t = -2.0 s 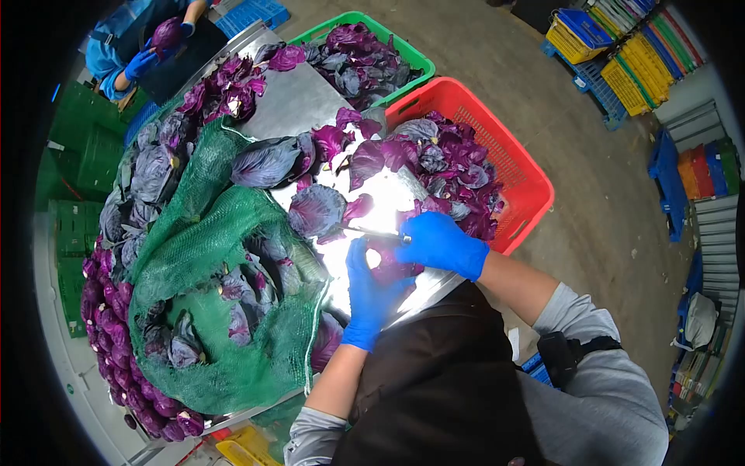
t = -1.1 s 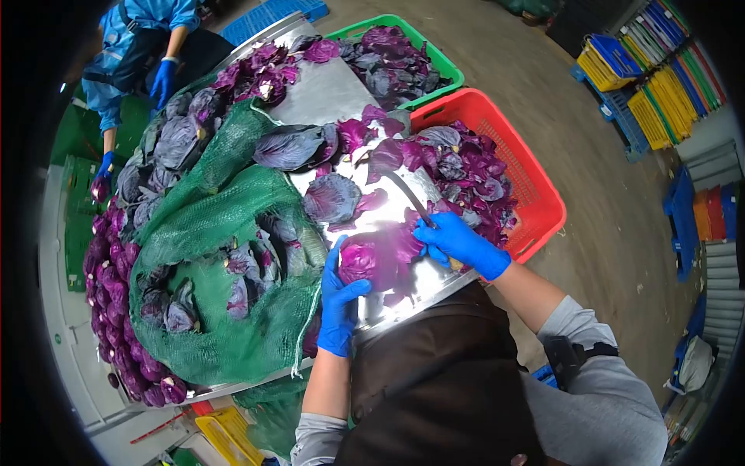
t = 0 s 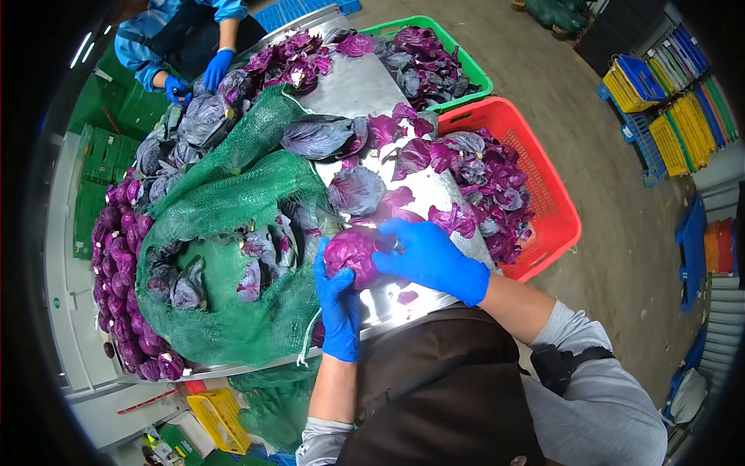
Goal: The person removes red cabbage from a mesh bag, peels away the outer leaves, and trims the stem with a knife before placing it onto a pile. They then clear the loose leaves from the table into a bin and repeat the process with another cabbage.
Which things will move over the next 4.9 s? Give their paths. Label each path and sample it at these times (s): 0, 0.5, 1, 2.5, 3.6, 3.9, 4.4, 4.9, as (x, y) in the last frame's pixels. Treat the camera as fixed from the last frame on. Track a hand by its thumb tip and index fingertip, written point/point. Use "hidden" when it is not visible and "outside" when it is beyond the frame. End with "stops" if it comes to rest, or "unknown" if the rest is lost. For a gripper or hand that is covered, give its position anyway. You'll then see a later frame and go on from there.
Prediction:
trimming knife: (382, 236) (369, 236) (356, 245) (372, 220) (385, 230) (387, 228) (380, 230) (373, 232)
red cabbage: (354, 257) (360, 265) (340, 278) (143, 340) (152, 331) stops
left hand: (348, 274)/(331, 242) (311, 272)/(343, 246) (291, 275)/(326, 255) (131, 356)/(132, 341) (114, 339)/(122, 330) (127, 361)/(135, 359) (155, 410)/(166, 412) (143, 334)/(146, 324)
right hand: (377, 263)/(381, 232) (375, 250)/(365, 222) (349, 270)/(341, 242) (371, 241)/(375, 245) (382, 245)/(383, 250) (387, 243)/(386, 246) (377, 244)/(379, 251) (365, 249)/(369, 253)

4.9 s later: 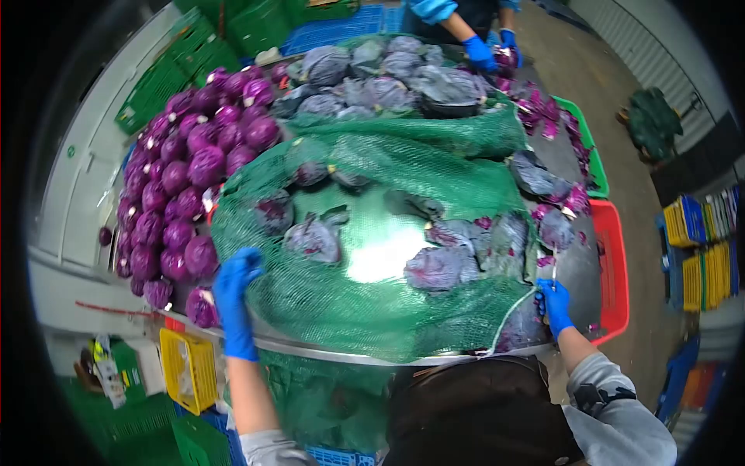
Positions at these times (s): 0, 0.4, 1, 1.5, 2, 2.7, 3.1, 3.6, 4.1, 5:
trimming knife: (554, 271) (558, 271) (557, 269) (558, 288) (559, 304) (569, 296) (589, 297) (577, 275) (620, 275) (599, 287)
red cabbage: (313, 240) (319, 236) (367, 251) (400, 195) (406, 196) (557, 267) (569, 274) (570, 267) (579, 288) (570, 279)
left hand: (242, 267)/(248, 254) (341, 255)/(309, 218) (373, 264)/(349, 230) (408, 207)/(374, 178) (424, 218)/(391, 176) (581, 289)/(561, 244) (590, 291)/(574, 246) (590, 282)/(574, 247) (593, 306)/(583, 261) (573, 279)/(576, 248)
right hand: (541, 282)/(542, 287) (545, 283)/(542, 285) (544, 282)/(541, 284) (554, 294)/(547, 294) (556, 313)/(553, 307) (566, 303)/(566, 295) (589, 305)/(589, 302) (579, 291)/(576, 284) (611, 287)/(611, 280) (592, 293)/(594, 272)

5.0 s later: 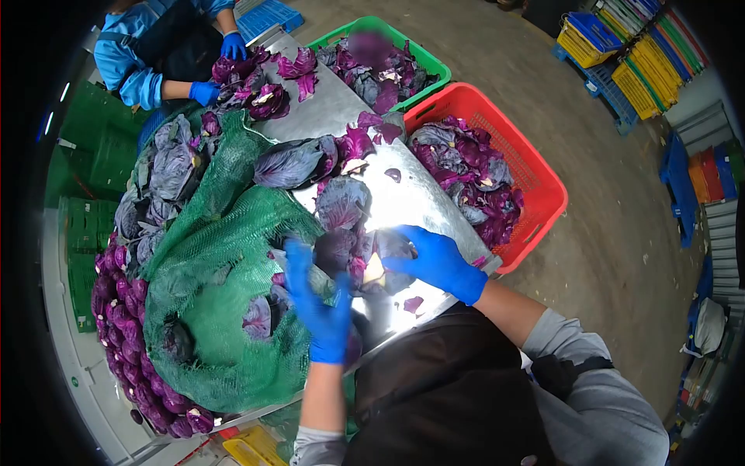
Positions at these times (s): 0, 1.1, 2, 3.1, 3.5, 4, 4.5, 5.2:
trimming knife: (407, 247) (446, 180) (416, 216) (424, 223) (418, 200) (414, 220) (407, 221) (396, 221)
red cabbage: (363, 261) (380, 259) (394, 233) (402, 239) (420, 232) (410, 220) (418, 229) (384, 246)
left hand: (345, 274)/(313, 247) (400, 287)/(349, 242) (427, 258)/(379, 214) (419, 262)/(380, 218) (419, 259)/(391, 205) (434, 236)/(386, 201) (437, 253)/(389, 216) (404, 269)/(357, 232)
right hand: (390, 269)/(394, 230) (437, 196)/(442, 189) (416, 235)/(427, 206) (428, 241)/(423, 212) (432, 226)/(425, 188) (433, 235)/(438, 195) (438, 190)/(436, 186) (408, 243)/(411, 207)

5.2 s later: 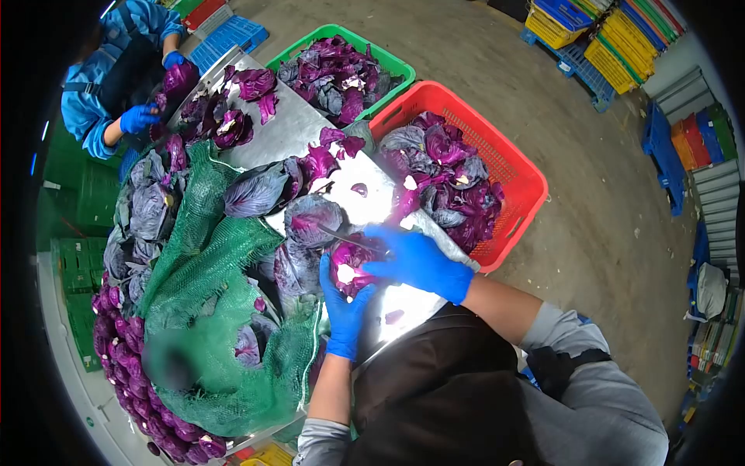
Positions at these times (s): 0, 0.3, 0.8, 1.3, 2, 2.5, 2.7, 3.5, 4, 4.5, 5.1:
trimming knife: (361, 242) (380, 242) (346, 235) (395, 239) (357, 239) (416, 217) (393, 233) (355, 253) (356, 263) (363, 223) (350, 284)
red cabbage: (354, 267) (351, 262) (345, 264) (338, 268) (346, 266) (329, 272) (355, 274) (371, 270) (358, 268) (373, 275) (355, 294)
left hand: (377, 288)/(327, 256) (370, 287)/(325, 256) (352, 272)/(323, 254) (310, 269)/(320, 253) (367, 283)/(315, 262) (340, 286)/(305, 260) (371, 297)/(320, 250) (390, 274)/(346, 249) (388, 281)/(334, 254) (403, 296)/(339, 270) (385, 315)/(327, 288)
right hand: (375, 263)/(375, 226) (391, 263)/(383, 235) (374, 264)/(360, 239) (415, 254)/(403, 241) (374, 255)/(372, 240) (406, 236)/(409, 225) (391, 246)/(394, 222) (382, 256)/(376, 243) (378, 267)/(372, 247) (368, 234)/(375, 227) (379, 290)/(369, 254)

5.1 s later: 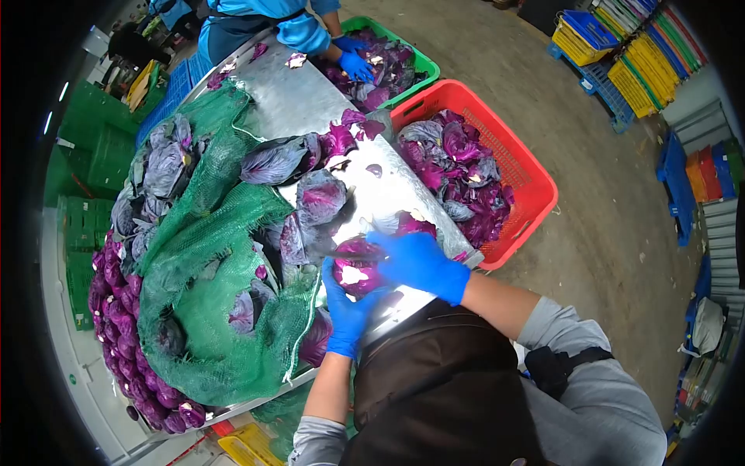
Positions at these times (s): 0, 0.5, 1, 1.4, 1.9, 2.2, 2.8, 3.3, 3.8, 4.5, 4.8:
trimming knife: (355, 255) (363, 243) (369, 252) (384, 233) (375, 251) (343, 253) (368, 254) (392, 246) (345, 292) (399, 270) (458, 213)
red cabbage: (359, 267) (351, 269) (359, 282) (357, 278) (347, 272) (367, 281) (335, 260) (333, 275) (370, 280) (373, 274) (353, 263)
left hand: (386, 291)/(331, 257) (374, 282)/(328, 260) (383, 307)/(332, 269) (375, 304)/(330, 265) (345, 283)/(326, 255) (354, 291)/(340, 255) (299, 274)/(318, 251) (294, 306)/(306, 261) (348, 277)/(348, 250) (342, 263)/(362, 252) (313, 260)/(342, 238)
right hand: (382, 264)/(377, 228) (372, 252)/(380, 244) (374, 257)/(375, 253) (389, 252)/(384, 233) (388, 275)/(370, 251) (385, 281)/(370, 253) (368, 269)/(375, 248) (375, 266)/(369, 256) (387, 292)/(352, 262) (422, 270)/(406, 252) (452, 252)/(446, 239)

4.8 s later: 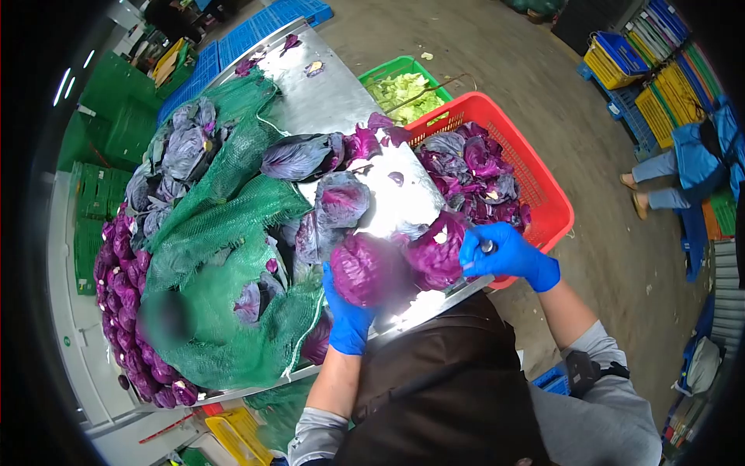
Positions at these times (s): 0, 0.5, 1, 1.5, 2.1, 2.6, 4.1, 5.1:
trimming knife: (475, 235) (371, 253) (362, 264) (407, 228) (341, 247) (370, 252) (378, 247) (401, 260)
red cabbage: (365, 270) (360, 280) (235, 319) (141, 356) (113, 363) (126, 382) hidden hidden
red cabbage: (166, 316) (166, 316) (166, 316) (166, 316) (166, 316) (166, 316) (207, 347) (336, 271)
left hand: (326, 263)/(357, 244) (322, 282)/(349, 255) (242, 313)/(250, 290) (135, 372)/(137, 353) (101, 368)/(101, 357) (122, 357)/(125, 350) (212, 358)/(187, 340) (346, 305)/(365, 270)
right hand: (464, 273)/(460, 259) (401, 284)/(395, 270) (372, 277)/(374, 276) (399, 241)/(400, 242) (339, 261)/(340, 272) (363, 260)/(364, 268) (373, 269)/(371, 272) (395, 271)/(393, 257)

